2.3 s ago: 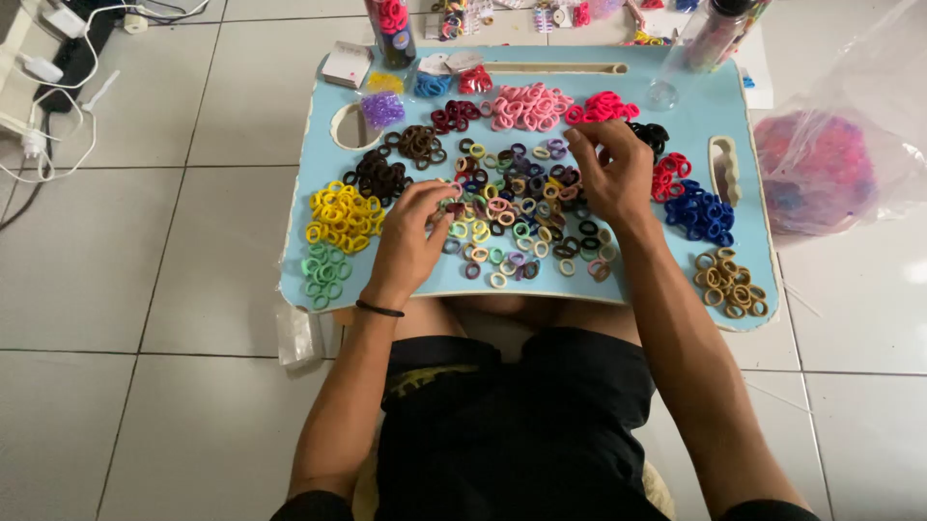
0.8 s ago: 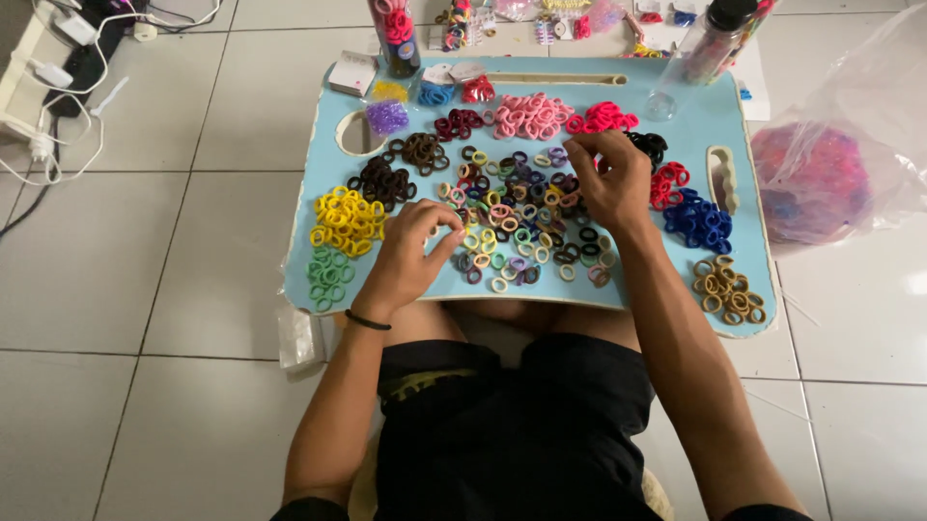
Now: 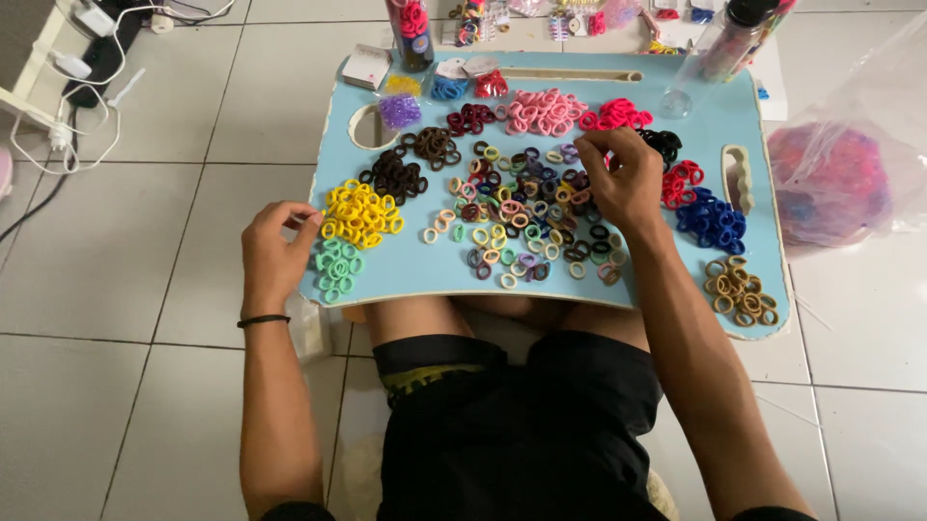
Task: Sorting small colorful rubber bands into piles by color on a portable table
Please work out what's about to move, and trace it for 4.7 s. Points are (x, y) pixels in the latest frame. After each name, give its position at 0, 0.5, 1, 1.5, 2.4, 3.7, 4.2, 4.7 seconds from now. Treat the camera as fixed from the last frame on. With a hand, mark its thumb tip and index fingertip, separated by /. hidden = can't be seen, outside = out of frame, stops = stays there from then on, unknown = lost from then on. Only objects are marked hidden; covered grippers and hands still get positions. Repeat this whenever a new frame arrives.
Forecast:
left hand: (321, 219)/(315, 216) (301, 208)/(301, 207) (480, 227)/(485, 194) (511, 220)/(518, 200) (549, 192)/(559, 182) (563, 190)/(551, 182) (565, 201)/(564, 193) (549, 162)/(552, 156)
right hand: (582, 141)/(581, 141) (582, 142)/(580, 141) (584, 143)/(585, 140) (587, 141)/(585, 140) (589, 141)/(587, 138) (587, 139)/(586, 138) (586, 140)/(585, 140) (564, 161)/(565, 154)

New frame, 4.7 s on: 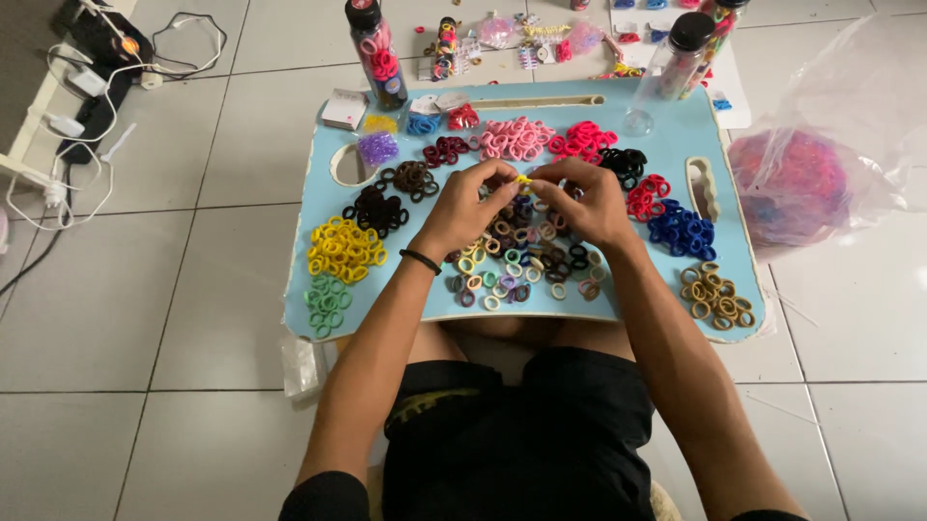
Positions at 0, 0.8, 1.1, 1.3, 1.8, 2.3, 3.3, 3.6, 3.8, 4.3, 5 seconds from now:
yellow rubber band: (521, 179) (291, 240) (308, 244) (309, 242) hidden hidden hidden hidden hidden hidden hidden
yellow rubber band: (527, 181) (523, 183) (523, 185) (523, 184) (524, 181) (490, 195) (305, 256) (308, 254) hidden hidden hidden
left hand: (518, 186)/(521, 180) (287, 243)/(286, 233) (301, 248)/(304, 243) (301, 246)/(304, 240) (394, 218)/(395, 207) (487, 206)/(483, 200) (298, 258)/(296, 256) (298, 258)/(297, 253) (282, 256)/(282, 248) (453, 258)/(444, 222) (521, 284)/(508, 208)
right hand: (531, 184)/(533, 177) (530, 187)/(534, 178) (530, 187)/(531, 177) (530, 188)/(533, 177) (526, 191)/(528, 178) (526, 200)/(523, 185) (523, 199)/(522, 187) (527, 200)/(524, 187) (527, 198)/(525, 185) (558, 152)/(551, 154) (569, 149)/(556, 153)

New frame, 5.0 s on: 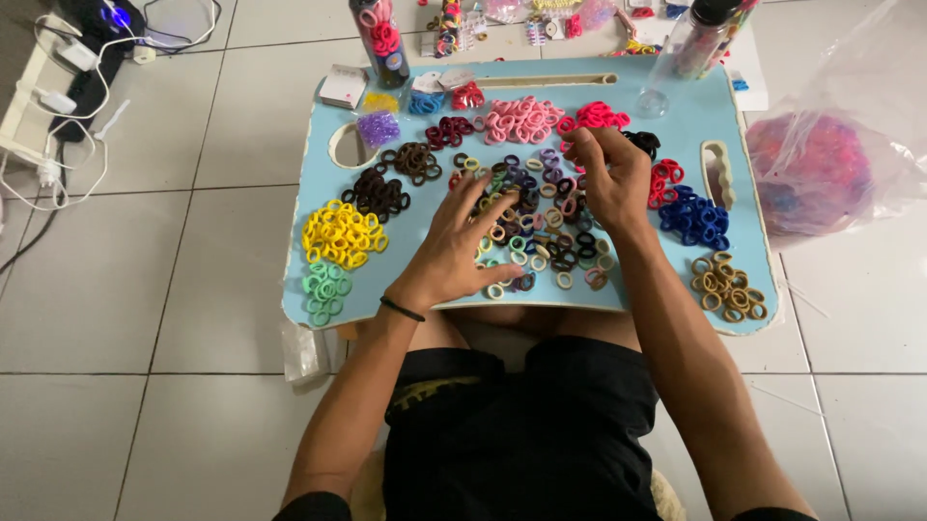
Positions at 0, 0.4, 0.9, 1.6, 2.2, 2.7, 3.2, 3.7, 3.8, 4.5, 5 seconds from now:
yellow rubber band: hidden hidden (605, 209) (614, 201) (591, 182) (456, 223) (446, 222) (401, 226) (350, 221) (310, 221) hidden
left hand: (527, 273)/(514, 194) (486, 233)/(500, 200) (484, 230)/(495, 199) (485, 228)/(480, 196) (481, 229)/(483, 206) (476, 234)/(469, 214) (452, 220)/(451, 205) (403, 224)/(402, 211) (350, 222)/(347, 212) (306, 227)/(309, 218) (430, 226)/(437, 216)
right hand: (580, 132)/(566, 136) (576, 132)/(564, 138) (677, 104)/(649, 116) (618, 201)/(621, 187) (603, 180)/(604, 157) (483, 224)/(477, 208) (634, 213)/(635, 205) (629, 234)/(630, 223) stops

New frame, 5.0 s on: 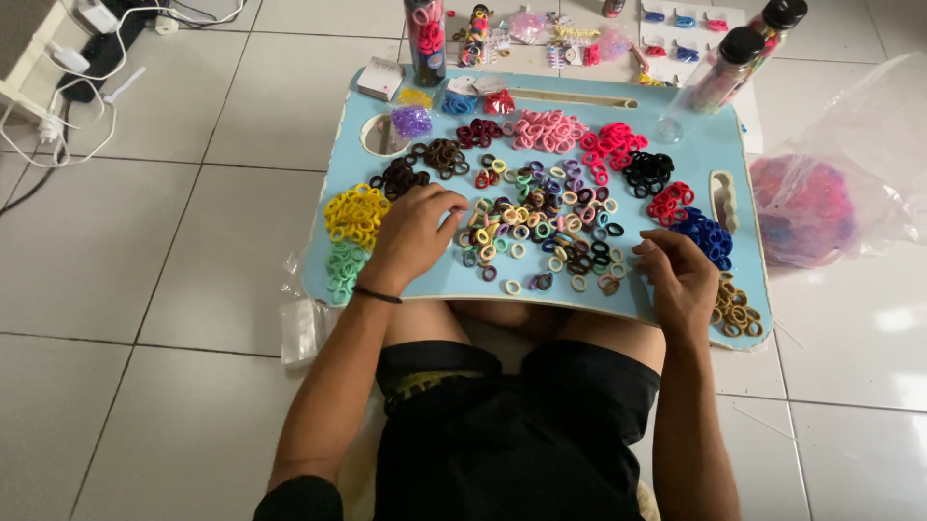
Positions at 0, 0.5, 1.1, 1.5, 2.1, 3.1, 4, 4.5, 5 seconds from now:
mint green rubber band: hidden hidden hidden (523, 193) (417, 189) hidden hidden hidden hidden
mint green rubber band: hidden hidden hidden hidden hidden hidden (508, 234) (310, 272) (331, 294)
left hand: (458, 217)/(465, 208) (487, 207)/(486, 204) (486, 195)/(487, 187) (517, 189)/(526, 188) (406, 193)/(413, 179) (306, 268)/(311, 252) (507, 250)/(503, 247) (307, 278)/(302, 277) (332, 296)/(326, 292)

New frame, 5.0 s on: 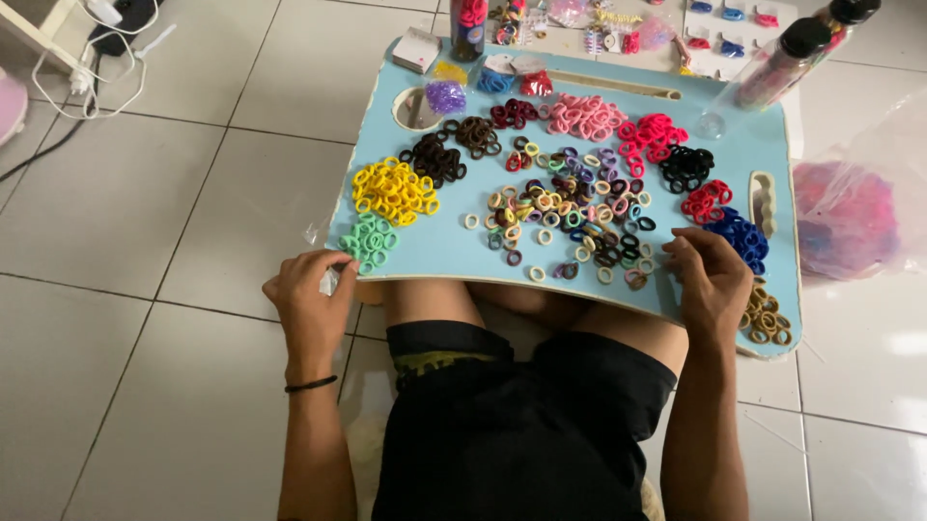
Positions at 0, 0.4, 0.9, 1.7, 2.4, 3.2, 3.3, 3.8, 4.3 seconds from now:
mint green rubber band: hidden hidden hidden (536, 207) (516, 185) (506, 189) stops
left hand: (356, 265)/(350, 261) (428, 248)/(424, 240) (504, 249)/(499, 238) (553, 221)/(549, 201) (510, 186)/(520, 178) (522, 186)/(527, 181) (507, 175)/(513, 168) (495, 199)/(503, 198) (501, 201)/(502, 196)

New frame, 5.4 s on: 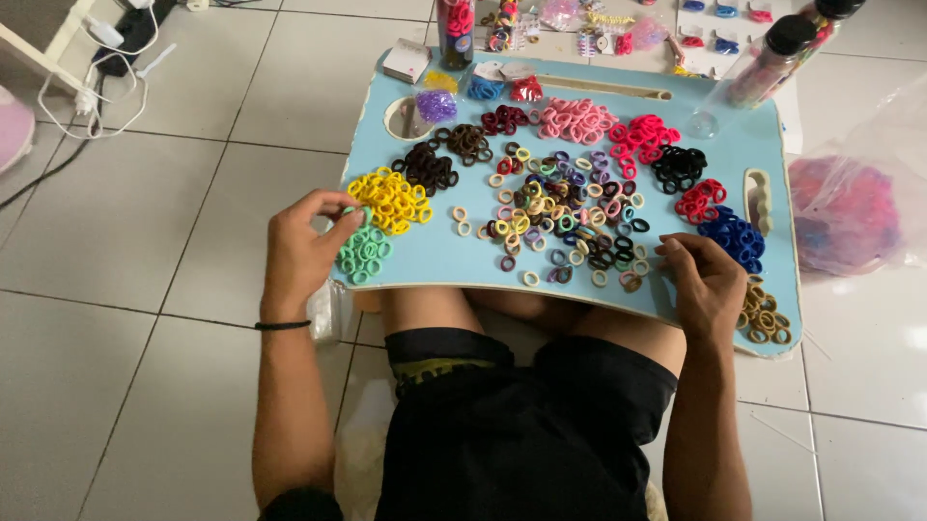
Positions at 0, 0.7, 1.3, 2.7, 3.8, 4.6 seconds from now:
mint green rubber band: (356, 214) (337, 244) (342, 232) hidden hidden hidden
mint green rubber band: hidden hidden hidden (533, 184) (340, 264) hidden
left hand: (362, 217)/(357, 204) (327, 236)/(331, 224) (340, 233)/(338, 225) (529, 208)/(523, 205) (337, 265)/(334, 262) (452, 226)/(453, 217)

